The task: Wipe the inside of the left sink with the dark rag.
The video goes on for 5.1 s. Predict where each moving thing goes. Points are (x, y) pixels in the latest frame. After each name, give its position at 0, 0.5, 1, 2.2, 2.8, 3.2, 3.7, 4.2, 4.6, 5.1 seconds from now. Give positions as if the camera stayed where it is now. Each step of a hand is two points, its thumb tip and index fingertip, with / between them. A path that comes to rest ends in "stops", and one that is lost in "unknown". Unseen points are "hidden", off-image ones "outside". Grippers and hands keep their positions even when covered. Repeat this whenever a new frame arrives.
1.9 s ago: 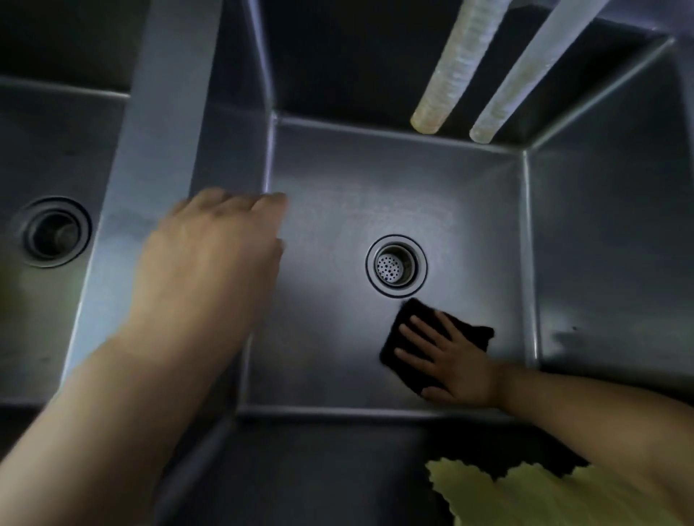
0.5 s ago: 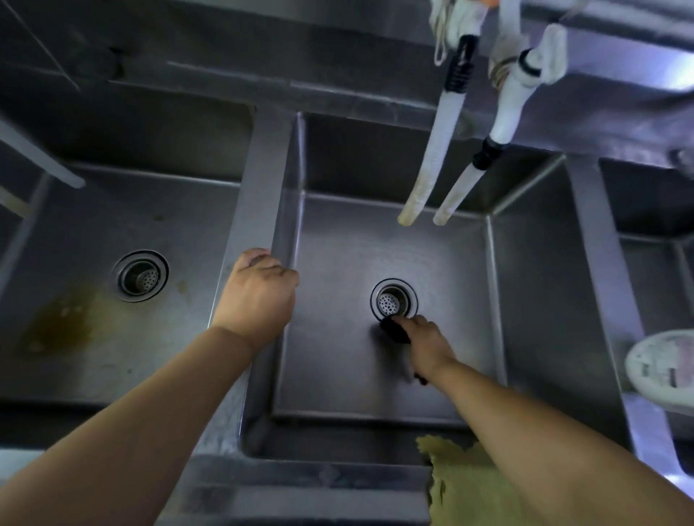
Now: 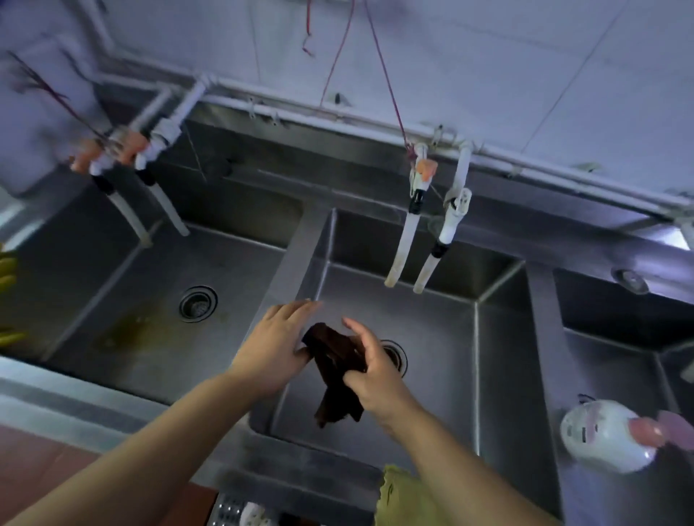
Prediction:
dark brown rag: (335, 367) (176, 327) (66, 292) (210, 317) (245, 297) (224, 353) (271, 263) (254, 278) (216, 341) (239, 259)
left hand: (311, 343)/(321, 296) (154, 308)/(148, 307) (63, 268)/(30, 272) (160, 311)/(175, 295) (174, 328)/(193, 298) (175, 337)/(197, 303) (179, 343)/(200, 302) (178, 343)/(198, 301) (132, 307)/(152, 286) (62, 322)/(90, 294)
right hand: (340, 374)/(337, 317) (178, 326)/(182, 309) (75, 311)/(79, 299) (208, 328)/(211, 315) (228, 300)/(243, 281) (203, 361)/(224, 333) (254, 265)/(272, 251) (234, 280)/(250, 263) (192, 352)/(210, 323) (219, 264)/(233, 246)

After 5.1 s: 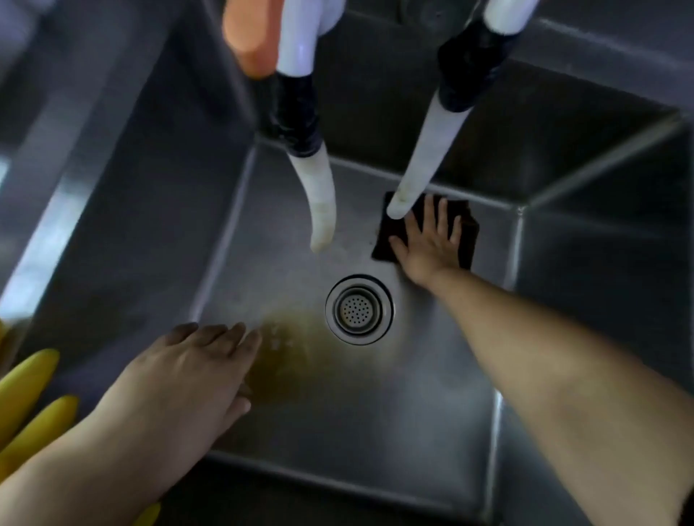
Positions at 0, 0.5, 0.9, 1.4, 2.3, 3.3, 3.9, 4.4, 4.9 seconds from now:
dark brown rag: (426, 229) (312, 262) (442, 245) (393, 201) (318, 358) (299, 193) (270, 258) (235, 365) (275, 407)
left hand: (223, 448)/(241, 359) (253, 373)/(262, 304) (256, 359)/(263, 296) (244, 343)/(242, 283) (210, 325)/(199, 308) (200, 319)/(210, 272) (187, 297)/(199, 259) (204, 305)/(232, 272) (201, 310)/(229, 278)
right hand: (392, 238)/(408, 202) (282, 276)/(287, 235) (414, 249)/(428, 214) (363, 198)/(403, 180) (305, 390)/(287, 346) (271, 202)/(276, 165) (239, 283)/(236, 241) (199, 403)/(181, 369) (269, 452)/(230, 439)

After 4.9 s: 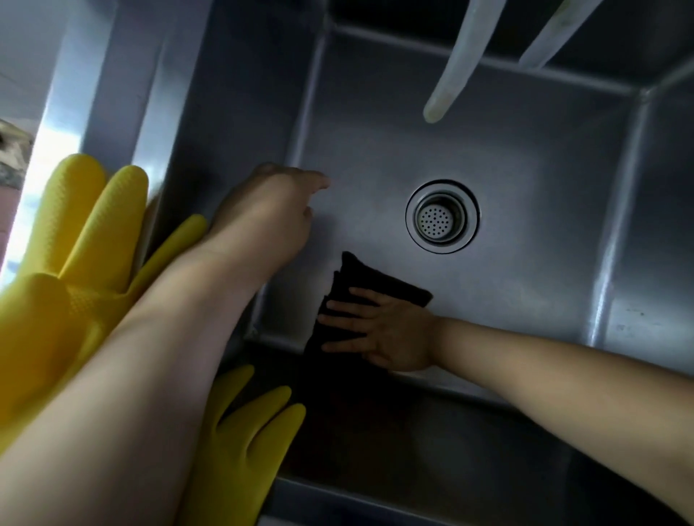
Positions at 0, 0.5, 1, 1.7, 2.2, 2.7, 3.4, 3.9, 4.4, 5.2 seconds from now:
dark brown rag: (363, 309) (342, 316) (463, 330) (451, 166) (463, 282) (353, 296) (551, 262) (432, 310) (446, 314) (542, 373)
left hand: (301, 199)/(325, 167) (305, 206)/(327, 173) (311, 212)/(335, 176) (316, 218)/(335, 178) (315, 218)/(339, 189) (318, 223)/(343, 189) (342, 240)/(360, 209) (373, 234)/(393, 196) (425, 343)/(474, 333) (538, 409)/(570, 418)
right hand: (360, 349)/(323, 335) (335, 351)/(304, 330) (458, 380)/(416, 342) (421, 184)/(424, 138) (420, 299)/(438, 252) (338, 340)/(314, 305) (500, 274)/(529, 229) (395, 344)/(393, 288) outside outside

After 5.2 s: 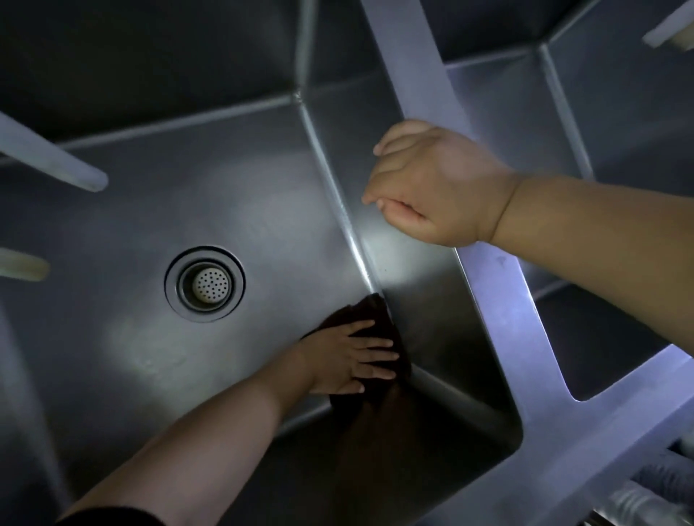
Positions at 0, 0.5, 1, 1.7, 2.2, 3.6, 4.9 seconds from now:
dark brown rag: (359, 349) (241, 188) (306, 334) (185, 185) (155, 331) (238, 310) (241, 305)
left hand: (367, 383)/(394, 369) (279, 207)/(275, 167) (318, 383)/(333, 335) (227, 202)/(216, 160) (208, 322)/(169, 300) (187, 317)/(178, 280) (190, 315)/(187, 281)
right hand: (379, 191)/(386, 197) (381, 188)/(395, 202) (383, 184)/(402, 199) (381, 183)/(396, 197) (381, 185)/(403, 200) (179, 339)/(175, 290) (184, 332)/(184, 281)

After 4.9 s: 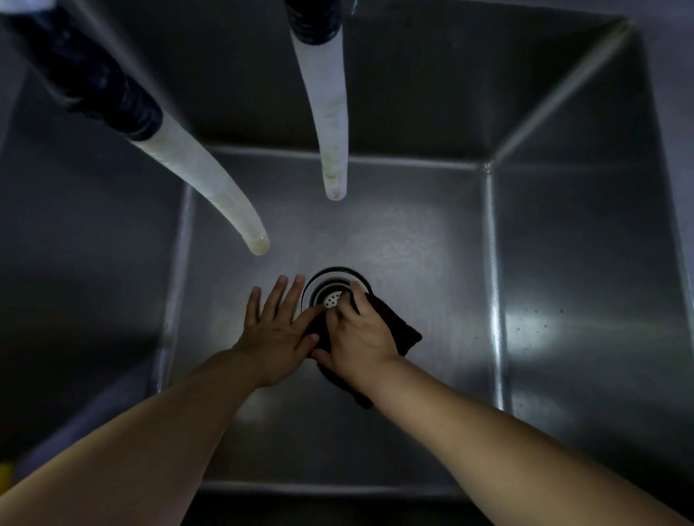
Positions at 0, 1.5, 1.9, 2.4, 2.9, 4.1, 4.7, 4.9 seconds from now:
dark brown rag: (363, 343) (400, 403) (271, 313) (399, 237) (362, 368) (306, 218) (301, 193) (368, 202)
left hand: (317, 332)/(325, 298) (256, 334)/(255, 277) (217, 317)/(196, 288) (224, 334)/(210, 292) (230, 377)/(209, 298) (226, 371)/(202, 297) (211, 355)/(205, 297) (217, 369)/(203, 299)
right hand: (307, 345)/(322, 298) (373, 464)/(367, 384) (237, 338)/(240, 287) (371, 242)/(383, 200) (317, 397)/(316, 346) (265, 221)/(268, 172) (269, 211)/(261, 165) (329, 205)/(324, 164)

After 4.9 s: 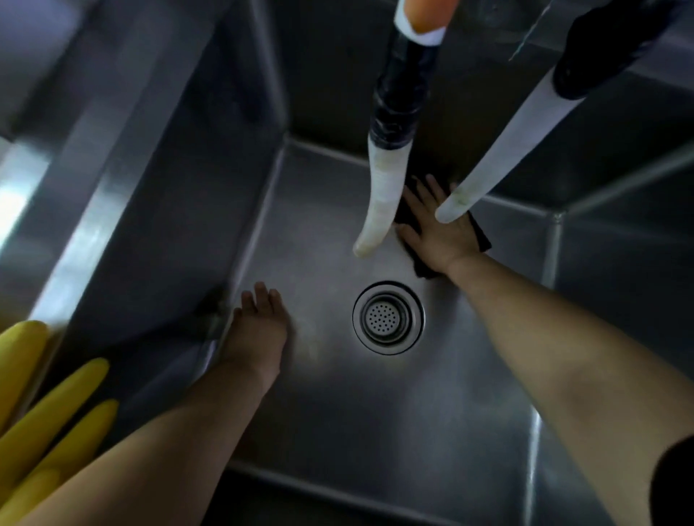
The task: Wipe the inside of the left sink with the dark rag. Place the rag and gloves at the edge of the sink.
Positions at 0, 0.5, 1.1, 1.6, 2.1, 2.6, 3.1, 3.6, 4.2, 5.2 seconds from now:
dark brown rag: (439, 228) (494, 274) (372, 376) (286, 278) (275, 423) (465, 331) (506, 386) (381, 446) (476, 509) hidden
left hand: (267, 356)/(268, 286) (268, 350)/(270, 287) (265, 342)/(265, 290) (150, 335)/(165, 320) (208, 352)/(224, 333) (306, 401)/(318, 389) (303, 436)/(317, 431) (282, 430)/(281, 406) (264, 514)/(268, 455) unknown
right hand: (401, 223)/(404, 183) (462, 263)/(493, 234) (324, 371)/(349, 322) (236, 280)/(259, 236) (251, 468)/(227, 437) (433, 346)/(433, 296) (461, 390)/(488, 345) (366, 494)/(345, 442) (437, 523)/(420, 496) unknown

